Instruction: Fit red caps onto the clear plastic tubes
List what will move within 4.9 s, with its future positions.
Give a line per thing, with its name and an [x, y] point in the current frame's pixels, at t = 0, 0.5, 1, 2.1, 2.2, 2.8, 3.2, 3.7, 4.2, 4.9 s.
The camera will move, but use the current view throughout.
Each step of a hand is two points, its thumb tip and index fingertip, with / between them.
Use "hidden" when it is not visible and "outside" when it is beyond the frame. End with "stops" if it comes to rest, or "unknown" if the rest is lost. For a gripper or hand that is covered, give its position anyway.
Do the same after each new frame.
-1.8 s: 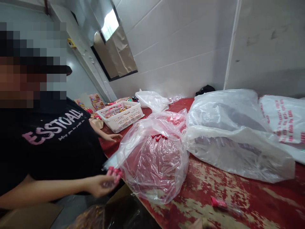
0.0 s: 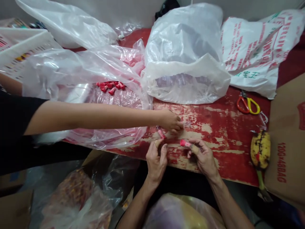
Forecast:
clear tube with red cap: [186, 144] [184, 150] [183, 149] [185, 149] [187, 149] [183, 152] [184, 153] [184, 153] stops
clear tube with red cap: [161, 133] [161, 133] hidden [167, 142] stops
left hand: [165, 145]/[165, 141] [179, 150]/[180, 147] [154, 149]/[151, 141] [162, 142]/[163, 135] [162, 144]/[162, 137] [179, 154]/[179, 147] [178, 154]/[179, 149] [177, 153]/[180, 150] [177, 154]/[178, 151] [175, 153]/[176, 150]
right hand: [190, 146]/[189, 143] [189, 154]/[187, 150] [187, 151]/[185, 147] [190, 151]/[189, 145] [192, 148]/[190, 145] [188, 151]/[187, 147] [186, 156]/[185, 151] [185, 156]/[183, 151] [187, 154]/[186, 148] [188, 156]/[185, 150]

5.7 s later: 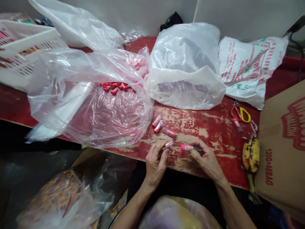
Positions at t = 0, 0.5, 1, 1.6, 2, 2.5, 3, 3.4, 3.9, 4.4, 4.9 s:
clear tube with red cap: [188, 148] [187, 147] [187, 146] [181, 152] [181, 154] [196, 155] [192, 153] [189, 153] [188, 146] [188, 139] [173, 153]
left hand: [167, 150]/[168, 142] [164, 145]/[165, 140] [168, 150]/[171, 145] [176, 151]/[177, 148] [176, 155]/[177, 152] [158, 146]/[159, 141] [155, 146]/[156, 141] [155, 147]/[157, 143] [155, 146]/[157, 143] [170, 153]/[171, 149] [171, 150]/[175, 149]
right hand: [189, 149]/[188, 147] [184, 143]/[186, 145] [191, 144]/[190, 142] [181, 155]/[179, 151] [184, 158]/[179, 155] [196, 155]/[198, 155] [191, 152]/[191, 155] [189, 154]/[189, 155] [185, 148]/[187, 149] [189, 139]/[185, 137] [225, 126]/[228, 121]

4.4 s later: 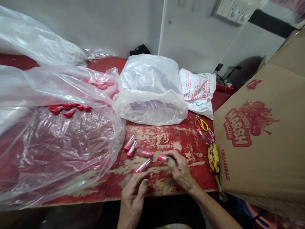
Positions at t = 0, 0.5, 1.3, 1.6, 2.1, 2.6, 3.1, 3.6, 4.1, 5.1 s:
clear tube with red cap: [164, 159] [150, 179] [153, 183] [152, 183] [149, 183] [138, 193] [130, 192] [143, 189] [142, 185] [140, 198]
clear tube with red cap: [201, 134] hidden hidden hidden [161, 163] [129, 188] [120, 191] [134, 187] [131, 185] [129, 192]
clear tube with red cap: [143, 166] [143, 166] [143, 166] [143, 166] [143, 166] [144, 168] [158, 170] [156, 169] [154, 169] hidden
clear tube with red cap: [145, 153] [145, 153] [145, 153] [145, 153] [145, 153] [145, 153] [145, 153] [145, 153] [145, 153] [155, 166]
left hand: [147, 181]/[149, 175] [148, 176]/[152, 174] [154, 176]/[156, 174] [154, 176]/[156, 174] [149, 176]/[152, 169] [138, 185]/[138, 172] [131, 185]/[129, 176] [145, 183]/[140, 177] [139, 179]/[138, 173] [140, 183]/[141, 177]
right hand: [165, 159]/[161, 157] [193, 138]/[194, 133] [171, 161]/[174, 163] [168, 163]/[172, 165] [164, 164]/[160, 163] [151, 170]/[144, 163] [157, 175]/[155, 172] [166, 168]/[168, 174] [153, 170]/[148, 169] [154, 167]/[152, 169]

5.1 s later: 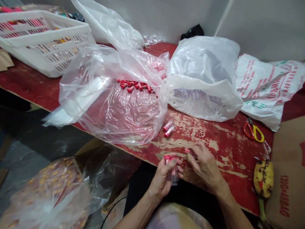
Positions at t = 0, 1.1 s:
clear tube with red cap: [167, 162] [161, 161]
clear tube with red cap: [190, 152] [171, 158]
left hand: [177, 159]/[175, 155] [170, 160]/[167, 151]
right hand: [190, 153]/[187, 153] [175, 168]/[172, 155]

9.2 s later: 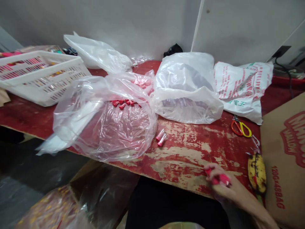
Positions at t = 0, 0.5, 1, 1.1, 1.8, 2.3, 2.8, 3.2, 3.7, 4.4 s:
clear tube with red cap: hidden hidden [186, 161] [186, 162] [180, 167] [175, 164] [171, 161] [169, 159] [166, 154] [166, 157]
clear tube with red cap: hidden hidden [190, 157] [190, 157] [186, 154] [186, 154] [186, 154] [185, 154] [182, 155] [174, 156]
right hand: [212, 186]/[210, 186] [183, 159]/[183, 147] [193, 157]/[192, 148] [192, 156]/[192, 147] [186, 171]/[181, 164] [173, 161]/[175, 162] [179, 168]/[174, 155] [188, 158]/[187, 151] [181, 155]/[181, 153] [174, 159]/[173, 155]

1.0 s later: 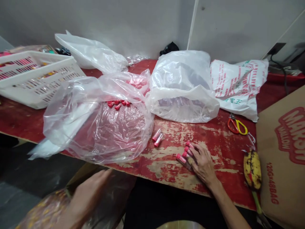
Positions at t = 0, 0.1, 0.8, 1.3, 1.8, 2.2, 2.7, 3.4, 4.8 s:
clear tube with red cap: [183, 160] [183, 162] [177, 167] [172, 164] [168, 161] [166, 159] [162, 155] [162, 158] [159, 158]
clear tube with red cap: [187, 156] [187, 156] [182, 154] [182, 154] [182, 154] [182, 153] [178, 155] [170, 156] [164, 151]
clear tube with red cap: [189, 151] [188, 150] [188, 149] [188, 149] [188, 149] [188, 149] [188, 149] [188, 149] [178, 154]
right hand: [189, 157]/[189, 148] [189, 156]/[188, 146] [182, 171]/[177, 164] [170, 161]/[172, 162] [176, 168]/[170, 155] [185, 157]/[184, 150] [177, 156]/[177, 153] [171, 159]/[170, 155] [176, 155]/[178, 155]

